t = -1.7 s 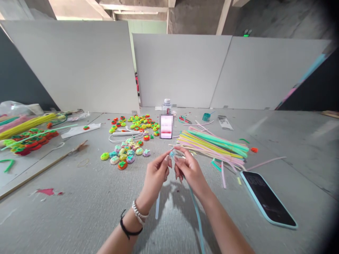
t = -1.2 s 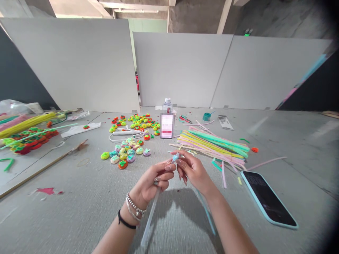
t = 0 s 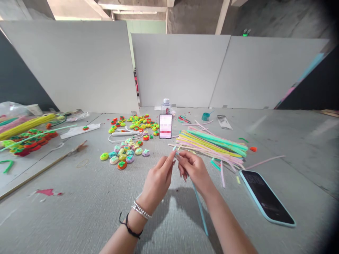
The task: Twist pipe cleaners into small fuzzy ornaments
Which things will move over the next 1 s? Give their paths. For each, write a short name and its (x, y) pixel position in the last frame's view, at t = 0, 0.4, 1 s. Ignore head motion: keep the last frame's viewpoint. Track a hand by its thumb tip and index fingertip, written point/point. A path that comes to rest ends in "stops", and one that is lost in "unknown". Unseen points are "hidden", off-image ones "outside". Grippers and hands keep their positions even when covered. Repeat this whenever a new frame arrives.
left hand: (172, 167)/(177, 151) (170, 162)/(173, 150) (172, 161)/(180, 160)
right hand: (177, 155)/(176, 159) (175, 158)/(169, 155) (174, 158)/(173, 160)

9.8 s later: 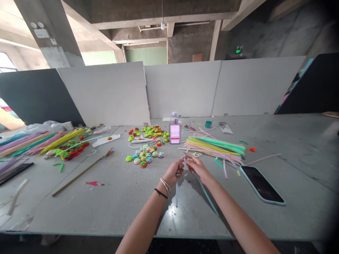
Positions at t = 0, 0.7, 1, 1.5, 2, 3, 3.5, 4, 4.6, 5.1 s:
light blue and white twisted pipe cleaners: (185, 159) (186, 160) (186, 159) (191, 155) (188, 153) (190, 155) (192, 158) (191, 155) (187, 153) (188, 154)
left hand: (184, 158)/(183, 164) (184, 157)/(181, 165) (184, 156)/(182, 166) (185, 163)/(190, 153) (183, 159)/(186, 152) (187, 161)/(191, 158) (187, 162)/(190, 163) (188, 161)/(189, 153) stops
right hand: (185, 161)/(184, 157) (185, 161)/(183, 162) (184, 160)/(184, 162) (189, 156)/(189, 158) (187, 158)/(186, 153) (191, 157)/(185, 154) (191, 159)/(189, 159) (190, 156)/(191, 158) (188, 158)/(187, 158) (189, 157)/(190, 158)

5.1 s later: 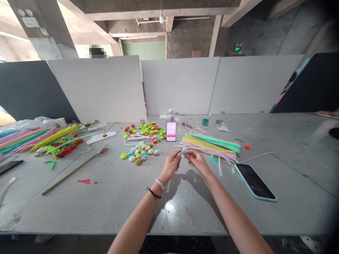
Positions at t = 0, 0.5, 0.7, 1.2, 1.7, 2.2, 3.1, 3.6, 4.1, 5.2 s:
left hand: (181, 155)/(183, 151) (184, 158)/(184, 161) (184, 158)/(185, 161) (184, 160)/(182, 150) (182, 158)/(184, 151) (182, 158)/(181, 153) (180, 158)/(182, 154) (181, 158)/(182, 155) (181, 159)/(182, 155) (181, 157)/(184, 152)
right hand: (184, 154)/(186, 155) (184, 156)/(180, 153) (185, 156)/(181, 153) (185, 153)/(185, 154) (188, 150)/(185, 148) (187, 152)/(187, 153) (185, 153)/(184, 150) (185, 154)/(186, 154) (185, 153)/(186, 155) (184, 154)/(183, 151)

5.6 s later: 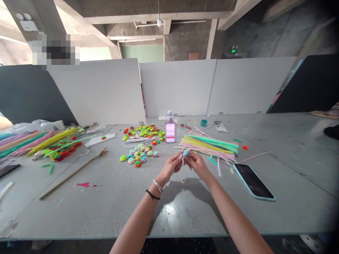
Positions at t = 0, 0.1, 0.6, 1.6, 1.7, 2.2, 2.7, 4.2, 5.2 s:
left hand: (183, 156)/(185, 162) (183, 156)/(184, 162) (182, 159)/(183, 150) (180, 157)/(183, 156) (180, 158)/(181, 158) (180, 158)/(178, 162) (181, 160)/(183, 151) (181, 155)/(181, 163) (178, 161)/(182, 150)

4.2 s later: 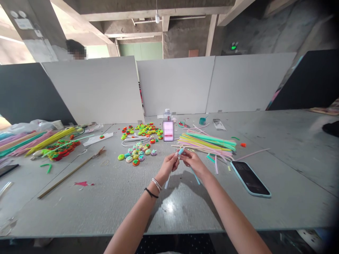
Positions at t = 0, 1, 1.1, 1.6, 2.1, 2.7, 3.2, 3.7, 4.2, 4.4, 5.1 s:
left hand: (178, 153)/(177, 162) (175, 159)/(179, 148) (175, 157)/(178, 147) (179, 155)/(180, 147) (179, 156)/(182, 155) (180, 156)/(182, 155) (177, 159)/(182, 150) stops
right hand: (179, 155)/(176, 152) (179, 154)/(180, 156) (179, 154)/(179, 156) (180, 153)/(180, 153) (182, 152)/(180, 147) (182, 154)/(179, 153) (180, 153)/(179, 154) (180, 154)/(179, 156) (180, 154)/(183, 158) (180, 155)/(182, 157) (184, 151)/(185, 153)

